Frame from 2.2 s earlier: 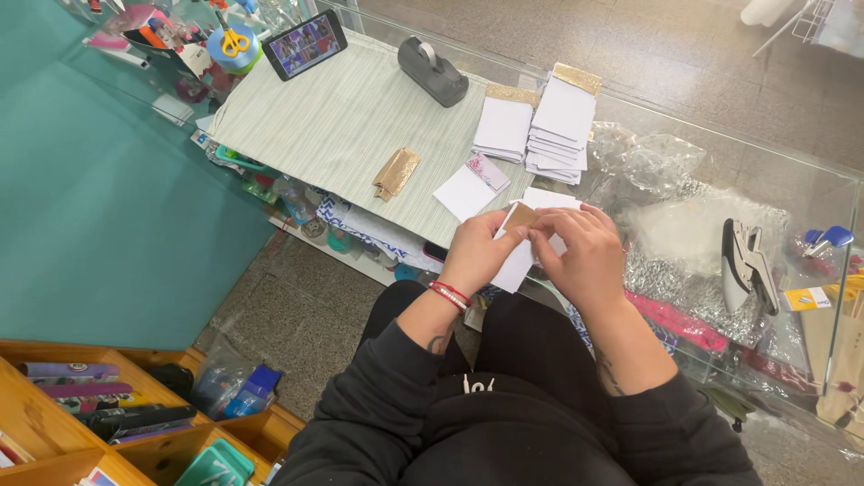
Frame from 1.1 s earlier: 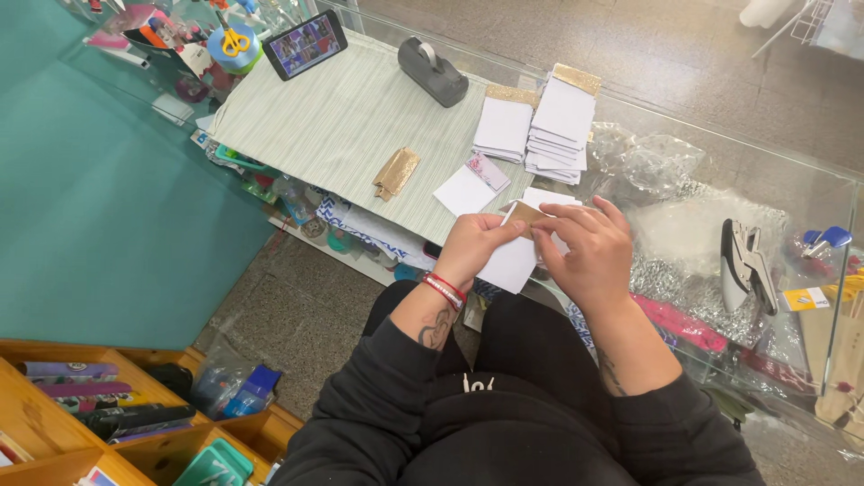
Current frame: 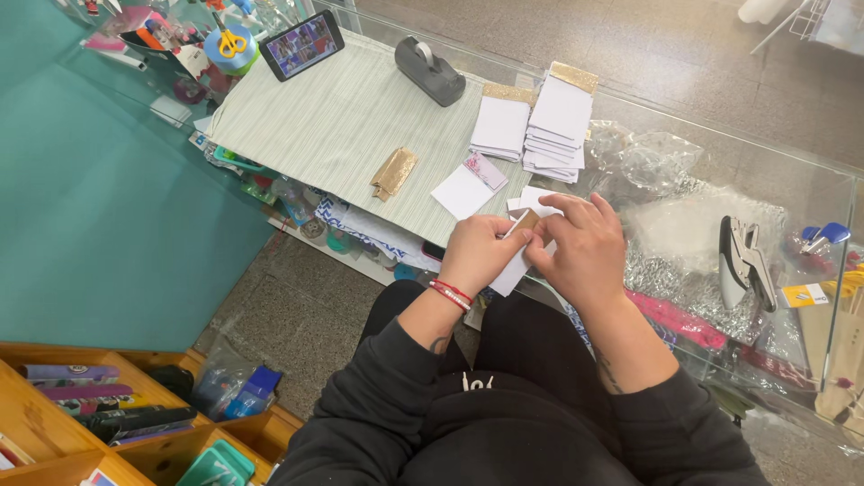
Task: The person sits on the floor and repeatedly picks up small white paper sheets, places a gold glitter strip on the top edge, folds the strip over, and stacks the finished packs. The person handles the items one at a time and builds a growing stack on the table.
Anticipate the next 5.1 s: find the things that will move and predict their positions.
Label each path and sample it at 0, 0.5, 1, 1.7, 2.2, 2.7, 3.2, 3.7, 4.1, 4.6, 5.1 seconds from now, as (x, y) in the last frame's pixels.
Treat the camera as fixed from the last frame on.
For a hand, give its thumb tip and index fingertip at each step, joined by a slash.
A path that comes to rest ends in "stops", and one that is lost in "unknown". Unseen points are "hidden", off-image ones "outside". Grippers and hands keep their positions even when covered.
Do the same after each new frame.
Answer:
gold glitter strip: (527, 223) (530, 227) (529, 219) (515, 211) (437, 177) (378, 156) (393, 172) stops
white paper sheet: (513, 269) (518, 270) (515, 254) (522, 242) (536, 217) stops
pink floral strip: (485, 170) (485, 170) (485, 170) (485, 170) (485, 170) (485, 170) (485, 170) (480, 167) (467, 129) hidden hidden
thin white paper pack: (463, 190) (463, 190) (463, 190) (463, 190) (463, 190) (463, 190) (466, 190) (462, 185) (457, 165) (520, 199) (517, 218)
left hand: (528, 231)/(521, 231) (530, 236)/(527, 234) (506, 224)/(505, 222) (494, 203)/(494, 200) (416, 178)/(411, 176) (370, 166)/(361, 158) (463, 206)/(449, 178) (460, 206)/(431, 152) (433, 173)/(438, 170) (492, 201)/(518, 199) (516, 215)/(524, 199)
right hand: (536, 234)/(543, 239) (536, 234)/(549, 245) (594, 231)/(597, 231) (532, 251)/(550, 224) (551, 235)/(559, 221) (558, 231)/(561, 220) (560, 229)/(561, 220) (560, 231)/(562, 223) (544, 234)/(551, 217) (498, 241)/(555, 165) (535, 228)/(514, 196)

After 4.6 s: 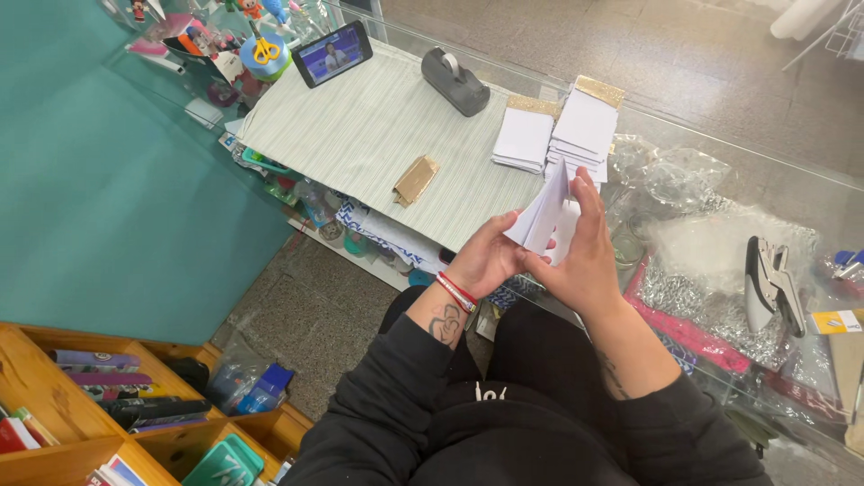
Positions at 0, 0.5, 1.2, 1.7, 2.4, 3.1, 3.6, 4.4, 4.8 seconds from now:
thin white paper pack: (541, 212) (537, 230) (538, 268) (508, 232) (517, 235) (525, 237) (535, 247) (520, 239) (517, 231)
white paper sheet: hidden hidden (555, 224) (587, 195) (571, 226) (571, 226) (571, 226) (571, 226) hidden
white paper sheet: hidden hidden hidden hidden hidden hidden (546, 234) (606, 203) (570, 225)
left hand: (512, 213)/(538, 211) (536, 227)/(544, 211) (536, 260)/(543, 243) (508, 226)/(503, 211) (490, 202)/(525, 207) (499, 211)/(530, 221) (523, 232)/(534, 235) (511, 240)/(507, 232) (508, 227)/(508, 218)
right hand: (517, 252)/(578, 179) (554, 240)/(534, 208) (574, 226)/(571, 220) (600, 219)/(581, 189) (511, 277)/(509, 243) (517, 280)/(519, 249) (559, 241)/(549, 236) (622, 217)/(612, 205) (557, 250)/(553, 232)

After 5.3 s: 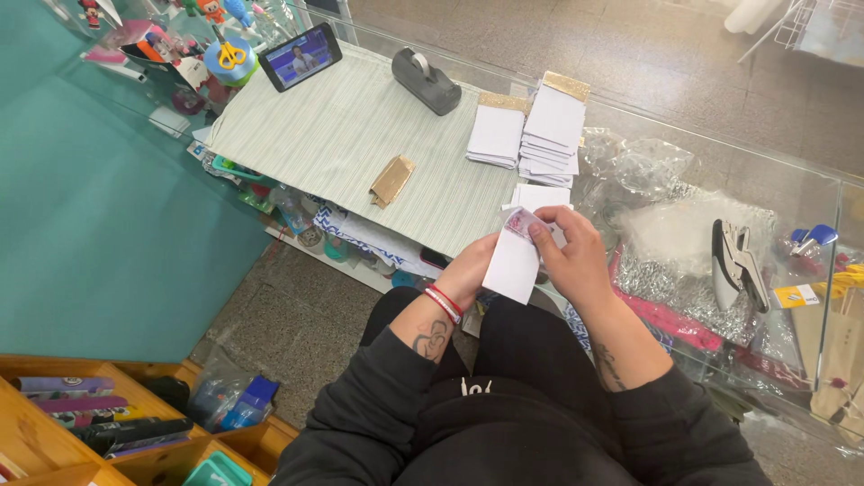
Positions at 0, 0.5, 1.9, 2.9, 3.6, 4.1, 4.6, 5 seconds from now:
pink floral strip: (528, 225) (527, 223) (516, 227) (521, 230) (523, 229) (525, 234) (508, 216) (491, 211)
thin white paper pack: (514, 263) (516, 263) (512, 267) (518, 269) (518, 269) (516, 268) (501, 252) (490, 244)
left hand: (520, 239)/(530, 240) (517, 227)/(526, 240) (514, 239)/(516, 249) (518, 243)/(520, 249) (517, 242)/(520, 254) (522, 243)/(518, 254) (495, 223)/(495, 214) (475, 215)/(477, 211)
right hand: (534, 224)/(534, 218) (536, 222)/(534, 201) (530, 235)/(530, 236) (533, 239)/(539, 243) (540, 239)/(546, 241) (537, 242)/(547, 247) (615, 246)/(626, 241) (517, 253)/(537, 244)

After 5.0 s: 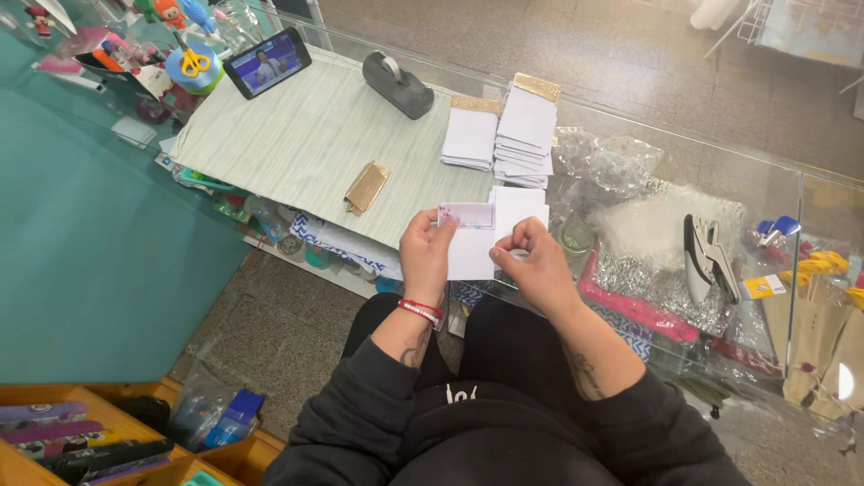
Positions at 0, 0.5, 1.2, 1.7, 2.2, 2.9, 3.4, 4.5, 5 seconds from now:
pink floral strip: (467, 216) (479, 204) (495, 210) (498, 209) (411, 175) (364, 175) (372, 181) (361, 194) (361, 194)
thin white paper pack: (468, 248) (480, 237) (479, 245) (479, 248) (512, 229) stops
white notepad with gold top: (471, 134) (471, 134) (471, 134) (471, 134) (471, 134) (471, 134) (471, 134) (475, 129) (447, 123)
left hand: (452, 220)/(453, 216) (453, 215)/(445, 196) (464, 209)/(460, 206) (483, 215)/(481, 211) (398, 184)/(389, 173) (355, 191)/(354, 167) (374, 197)/(360, 170) (479, 151)/(476, 152) (401, 132)/(406, 132)
right hand: (495, 257)/(515, 247) (508, 243)/(520, 235) (506, 249)/(510, 239) (507, 252)/(507, 242) (536, 231)/(536, 227) (530, 229)/(536, 221) (536, 230)/(540, 222) stops

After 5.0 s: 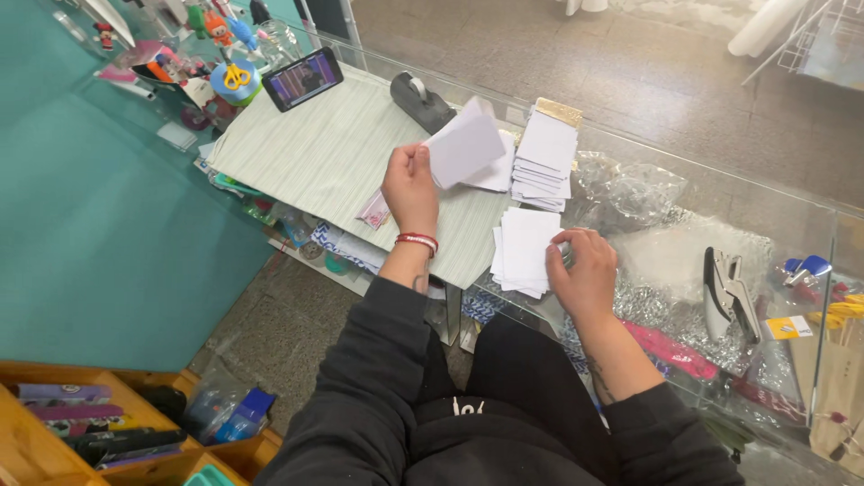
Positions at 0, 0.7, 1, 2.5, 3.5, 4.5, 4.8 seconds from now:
white notepad with gold top: (463, 143) (505, 222) (507, 227) (491, 250) (530, 266) (528, 263) (525, 272)
left hand: (419, 150)/(424, 150) (467, 226)/(470, 227) (496, 241)/(484, 198) (475, 217)/(528, 230) (525, 274)/(540, 276) (527, 273)/(532, 264) (528, 277)/(535, 260)
right hand: (552, 249)/(555, 244) (528, 239)/(531, 223) (525, 241)/(529, 235) (490, 286)/(495, 254) (580, 233)/(580, 229) (571, 235)/(574, 231) (540, 252)/(535, 241)

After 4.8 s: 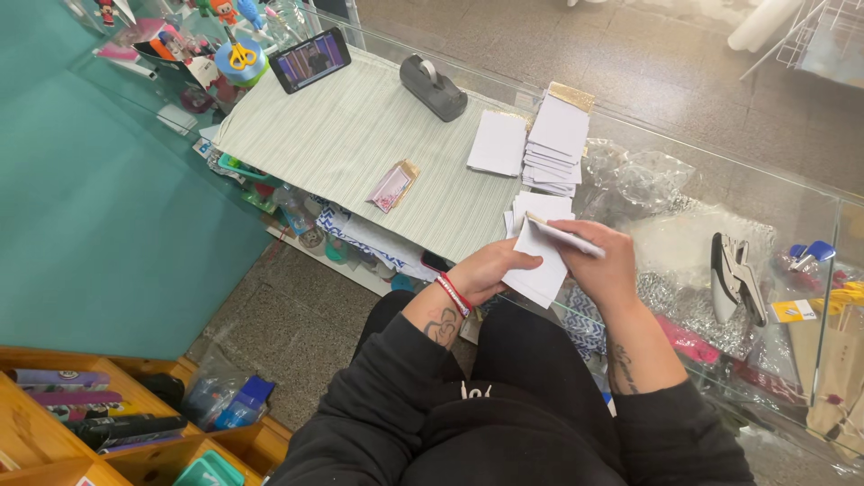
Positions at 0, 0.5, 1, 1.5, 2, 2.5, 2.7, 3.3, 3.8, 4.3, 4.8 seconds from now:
white notepad with gold top: (544, 251) (545, 251) (548, 247) (579, 224) (647, 214) (591, 224) (577, 227) (547, 216) (544, 220) (543, 233) (523, 265)
bunch of loose white sheets: hidden (534, 281) (528, 288) (537, 283) (544, 218) (541, 238) stops
left hand: (542, 259)/(547, 243) (540, 256)/(547, 241) (539, 251)/(544, 244) (544, 263)/(550, 254) (534, 209)/(516, 183) (566, 195)/(568, 211) (573, 225)/(567, 216) (531, 207)/(535, 210) (521, 220)/(524, 221) (518, 235)/(522, 231) (535, 246)/(538, 252)
right hand: (557, 233)/(552, 222) (560, 244)/(550, 231) (556, 247)/(548, 237) (560, 236)/(569, 240) (625, 214)/(645, 225) (599, 228)/(597, 190) (581, 234)/(573, 196) (531, 253)/(561, 196) (545, 262)/(567, 198) (565, 232)/(590, 195) (538, 251)/(537, 225)

